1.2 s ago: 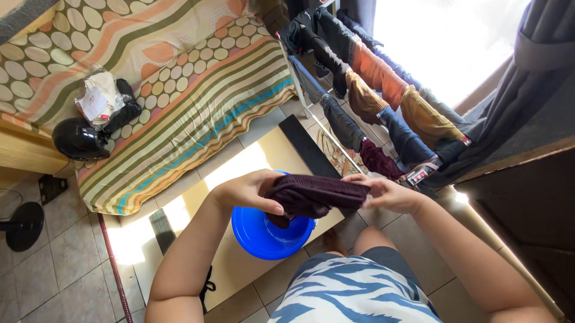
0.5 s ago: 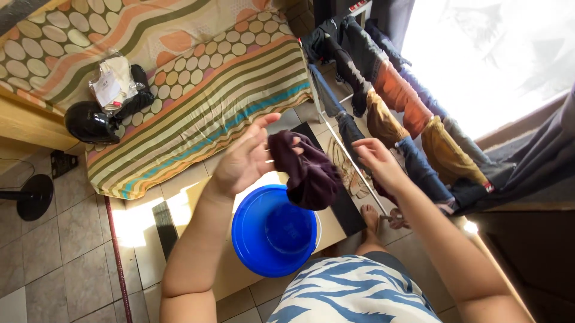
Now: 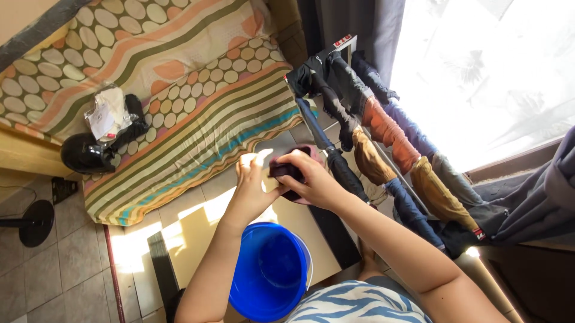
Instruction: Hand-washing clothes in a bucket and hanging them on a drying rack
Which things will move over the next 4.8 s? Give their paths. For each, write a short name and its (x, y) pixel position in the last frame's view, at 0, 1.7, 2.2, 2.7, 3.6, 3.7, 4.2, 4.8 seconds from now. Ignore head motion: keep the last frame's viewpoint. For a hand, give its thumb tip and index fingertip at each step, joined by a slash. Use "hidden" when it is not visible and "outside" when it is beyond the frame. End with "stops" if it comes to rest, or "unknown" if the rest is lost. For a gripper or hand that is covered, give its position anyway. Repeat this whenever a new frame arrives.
dark maroon garment: (295, 170) hidden (345, 48) (345, 48) (345, 48) (345, 48) hidden hidden
blue plastic bucket: (268, 271) (268, 271) (268, 271) (268, 271) (268, 271) (268, 271) (284, 251) (294, 241)
gray curtain: (364, 29) (364, 29) outside outside (309, 13) (309, 13) hidden hidden
left hand: (287, 192)/(275, 149) (369, 37)/(361, 19) outside (309, 22)/(303, 31) (292, 129)/(289, 118) (278, 165)/(276, 156) (246, 289)/(225, 289) (261, 294)/(258, 294)

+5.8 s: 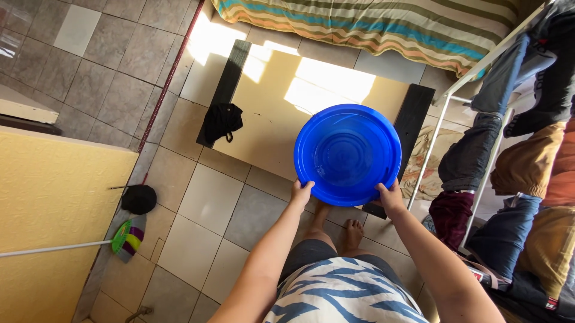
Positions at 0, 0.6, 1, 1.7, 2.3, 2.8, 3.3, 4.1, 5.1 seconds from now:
blue plastic bucket: (348, 155) (348, 163) (316, 161) (188, 175) (103, 139) (46, 76) outside outside outside
left hand: (315, 181)/(309, 176) (315, 187)/(308, 183) (288, 192)/(280, 189) (174, 218)/(174, 215) (92, 182)/(98, 182) (50, 125)/(54, 128) outside outside outside
right hand: (376, 184)/(386, 172) (375, 192)/(388, 179) (351, 183)/(362, 166) (224, 174)/(229, 154) (135, 130)/(141, 118) (60, 61)/(72, 54) (7, 4)/outside outside outside

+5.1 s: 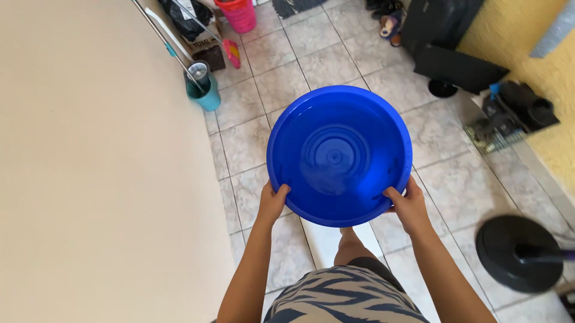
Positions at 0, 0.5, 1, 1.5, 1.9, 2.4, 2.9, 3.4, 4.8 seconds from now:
blue plastic bucket: (339, 155) (309, 46) outside outside outside outside outside outside outside
left hand: (288, 186)/(287, 184) (272, 86)/(270, 87) (256, 3)/(254, 4) outside outside outside outside outside outside
right hand: (385, 191)/(391, 175) (347, 51)/(355, 43) outside outside outside outside outside outside outside

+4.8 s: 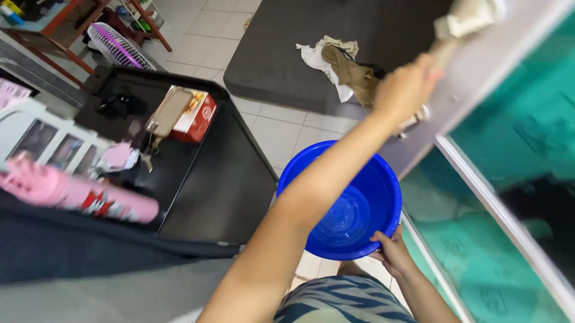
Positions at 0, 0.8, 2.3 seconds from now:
blue plastic bucket: (341, 201) (326, 89) outside
white door with teal glass panels: (490, 184) (435, 91) hidden
left hand: (441, 74)/(426, 72) (433, 56)/(455, 15) outside
right hand: (373, 238)/(389, 230) (359, 112)/(370, 101) outside

